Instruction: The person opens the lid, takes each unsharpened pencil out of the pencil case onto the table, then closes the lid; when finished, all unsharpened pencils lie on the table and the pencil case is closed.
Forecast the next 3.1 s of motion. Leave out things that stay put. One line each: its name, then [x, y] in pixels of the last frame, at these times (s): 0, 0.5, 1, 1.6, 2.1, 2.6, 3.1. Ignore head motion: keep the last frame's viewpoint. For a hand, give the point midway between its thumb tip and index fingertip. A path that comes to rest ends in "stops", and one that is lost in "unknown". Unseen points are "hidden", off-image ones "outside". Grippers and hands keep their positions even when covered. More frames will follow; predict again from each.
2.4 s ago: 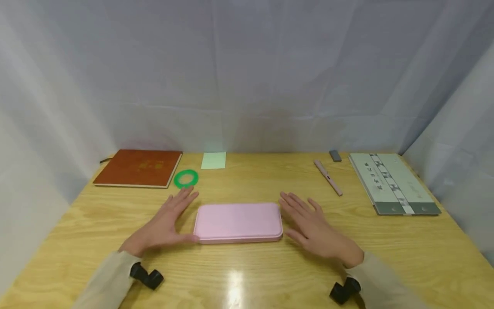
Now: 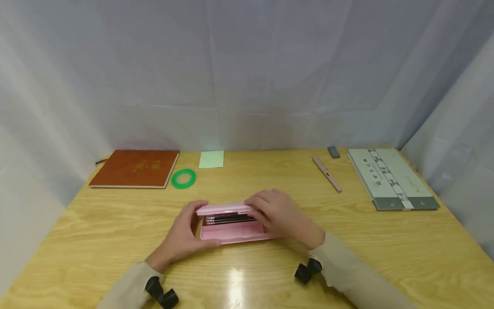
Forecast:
pink pencil case: [240, 223] [244, 211] stops
dark blue pencil: hidden [246, 216] [246, 216] [246, 216] [246, 215] [249, 211] [332, 216]
right hand: [240, 205] [243, 174] [244, 181] [250, 217] [250, 217] [257, 211] [330, 215]

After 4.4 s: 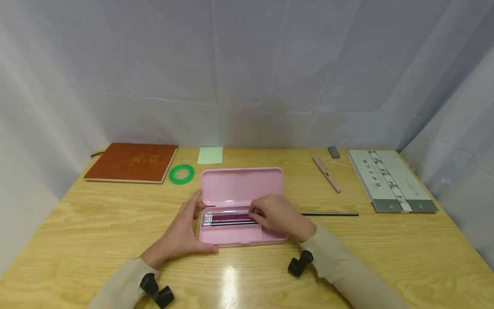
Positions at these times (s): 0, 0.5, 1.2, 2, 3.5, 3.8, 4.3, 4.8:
dark blue pencil: [242, 214] [294, 213] [323, 217] [322, 212] stops
red pencil: hidden [243, 214] [243, 214] [243, 214] [327, 220] [322, 219] stops
right hand: [244, 213] [295, 216] [320, 216] [272, 208] [323, 220] [319, 215] [277, 207] [253, 210]

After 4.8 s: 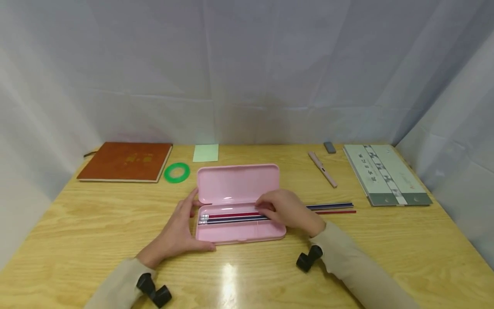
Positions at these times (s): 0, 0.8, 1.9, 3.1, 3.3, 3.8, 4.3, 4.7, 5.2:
red pencil: [240, 215] [239, 210] [324, 220] [320, 213] stops
red pencil: hidden hidden [239, 217] [239, 217] [239, 217] [239, 213] [260, 207] [321, 214] [321, 220]
right hand: [250, 208] [246, 207] [327, 217] [260, 208] [252, 208] [237, 211] [261, 205] [319, 214] [314, 218]

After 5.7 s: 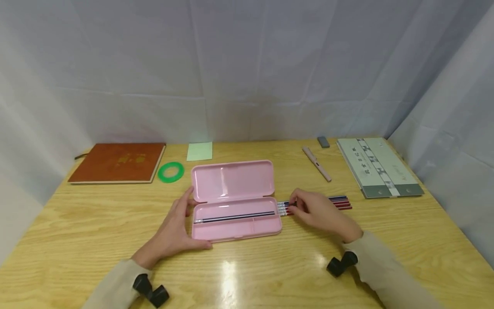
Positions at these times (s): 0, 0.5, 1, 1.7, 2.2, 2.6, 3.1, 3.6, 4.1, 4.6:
dark blue pencil: [235, 216] [235, 216] [234, 212] [295, 211] [320, 218] [317, 216] stops
teal green pencil: hidden hidden [234, 214] [234, 214] [234, 214] [234, 214] [234, 214] [233, 214] [258, 204] [321, 218]
right hand: [282, 205] [254, 208] [240, 208] [299, 209] [323, 216] [304, 212] [262, 203] [234, 209] [259, 203] [318, 217]

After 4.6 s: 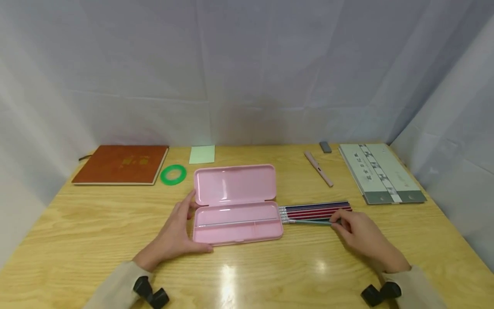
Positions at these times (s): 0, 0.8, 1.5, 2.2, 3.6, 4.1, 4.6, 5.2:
pink pencil case: [237, 205] [236, 205] [237, 206] [237, 205] [237, 206] [237, 205] [237, 205] [236, 223]
dark blue pencil: [237, 223] [237, 223] [237, 223] [244, 217] [322, 227] stops
right hand: [320, 222] [282, 211] [253, 211] [250, 211] [300, 219] [271, 189] [267, 176] [270, 211]

